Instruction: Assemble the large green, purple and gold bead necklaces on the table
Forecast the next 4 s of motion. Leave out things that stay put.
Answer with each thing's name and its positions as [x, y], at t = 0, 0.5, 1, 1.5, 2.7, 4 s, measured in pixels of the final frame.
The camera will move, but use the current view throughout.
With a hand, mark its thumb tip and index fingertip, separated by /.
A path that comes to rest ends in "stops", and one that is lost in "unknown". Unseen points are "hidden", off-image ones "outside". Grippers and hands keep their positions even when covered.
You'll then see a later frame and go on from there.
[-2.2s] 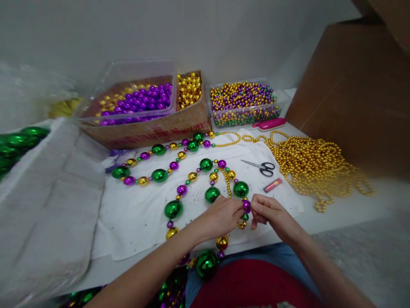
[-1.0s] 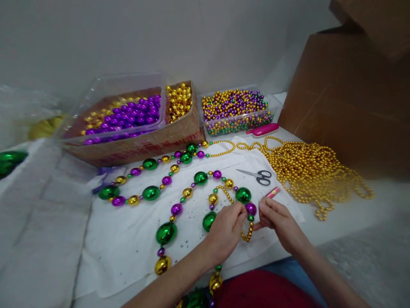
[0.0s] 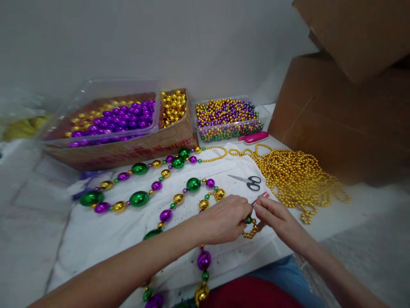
large green, purple and gold bead necklace: [202, 250] [199, 237] [211, 229] [205, 248] [204, 249] [207, 229]
left hand: [244, 222]/[247, 226] [246, 209]/[244, 207] [242, 201]/[245, 204] [234, 205]/[238, 208] [248, 204]/[244, 205] [233, 192]/[233, 201]
right hand: [254, 207]/[260, 221] [256, 187]/[262, 199] [255, 172]/[263, 185] [236, 175]/[248, 180] [229, 199]/[240, 203] [240, 174]/[253, 184]

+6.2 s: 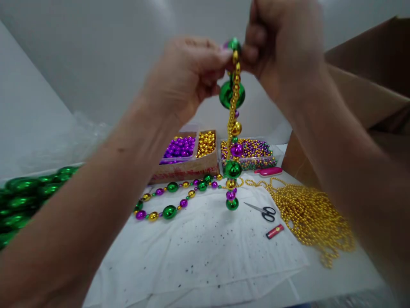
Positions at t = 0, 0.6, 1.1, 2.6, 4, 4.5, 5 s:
large green, purple and gold bead necklace: [235, 130] [245, 228] [245, 238] [250, 252] [256, 233] [249, 130] [252, 147]
left hand: [226, 62]/[228, 68] [240, 220]/[240, 226] [238, 238]/[247, 238] [262, 239]/[263, 241] [265, 215]/[261, 217] unknown
right hand: [255, 9]/[260, 37] [244, 193]/[250, 203] [245, 213]/[250, 223] [275, 219]/[279, 235] [278, 194]/[285, 204] outside/[280, 1] unknown

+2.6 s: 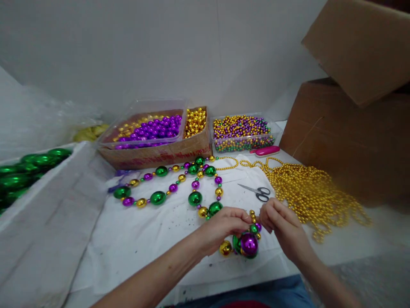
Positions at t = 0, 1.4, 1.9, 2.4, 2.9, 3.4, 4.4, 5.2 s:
large green, purple and gold bead necklace: [236, 241] [240, 227] [233, 91] [236, 116] [229, 230] [227, 218] [235, 235] [232, 237]
left hand: [250, 227]/[251, 228] [253, 205]/[249, 206] unknown
right hand: [266, 205]/[270, 221] [270, 178]/[278, 190] unknown

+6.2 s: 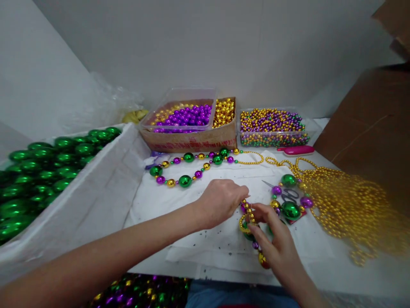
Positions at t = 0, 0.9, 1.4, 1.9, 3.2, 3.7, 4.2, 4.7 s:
large green, purple and gold bead necklace: [256, 214] [260, 215] [257, 216] [251, 221] [254, 221] [252, 214] [257, 217] [254, 217]
left hand: [245, 199]/[241, 205] [238, 229]/[240, 237] [229, 232]/[230, 234] [199, 252]/[200, 262] [217, 233]/[219, 240] [226, 238]/[232, 230] [235, 241]/[236, 242] [232, 229]/[233, 235]
right hand: [250, 226]/[247, 210] [244, 223]/[244, 231] [247, 219]/[248, 220] [234, 223]/[237, 229] [234, 226]/[236, 232] [239, 224]/[242, 231] [228, 222]/[229, 230] [237, 238]/[239, 243]

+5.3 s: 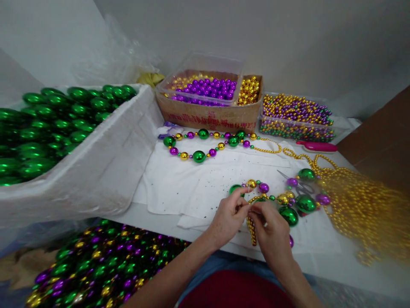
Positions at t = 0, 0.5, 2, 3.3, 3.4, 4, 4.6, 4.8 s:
large green, purple and gold bead necklace: [274, 200] [273, 199] [278, 199] [277, 201] [279, 201] [285, 202] stops
left hand: [251, 207]/[254, 193] [246, 204]/[251, 192] [252, 210]/[254, 201] [262, 207]/[255, 210] [263, 204]/[257, 207] [271, 225]/[275, 225] [263, 209]/[255, 213] [266, 210]/[258, 212]
right hand: [252, 212]/[249, 213] [250, 210]/[246, 210] [258, 211]/[254, 214] [265, 225]/[256, 228] [263, 226]/[263, 235] [274, 223]/[269, 223] [268, 216]/[267, 222] [273, 219]/[271, 226]

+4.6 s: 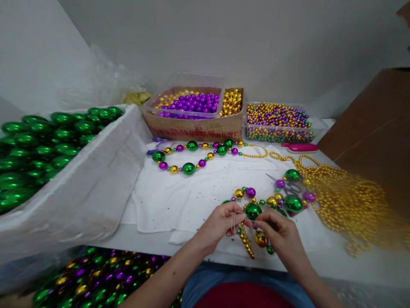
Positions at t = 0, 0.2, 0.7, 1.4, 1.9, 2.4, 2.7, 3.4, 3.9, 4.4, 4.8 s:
large green, purple and gold bead necklace: [266, 205] [267, 205] [270, 203] [274, 203] [271, 203] [267, 203] [261, 208] [254, 210] [254, 209] [254, 213] [256, 208]
left hand: [249, 215]/[244, 219] [251, 215]/[246, 218] [252, 219]/[246, 218] [249, 210]/[248, 213] [246, 209]/[243, 211] [235, 206]/[235, 210] [214, 216]/[211, 222] [206, 234]/[201, 247] [213, 232]/[207, 245] [206, 230]/[199, 244] [212, 225]/[206, 235]
right hand: [256, 221]/[257, 227] [260, 224]/[260, 230] [255, 222]/[252, 225] [251, 219]/[247, 225] [247, 215]/[244, 218] [264, 209]/[262, 210] [271, 210]/[274, 214] [263, 221]/[271, 230] [261, 221]/[269, 233] [261, 218]/[268, 230] [263, 217]/[268, 229]

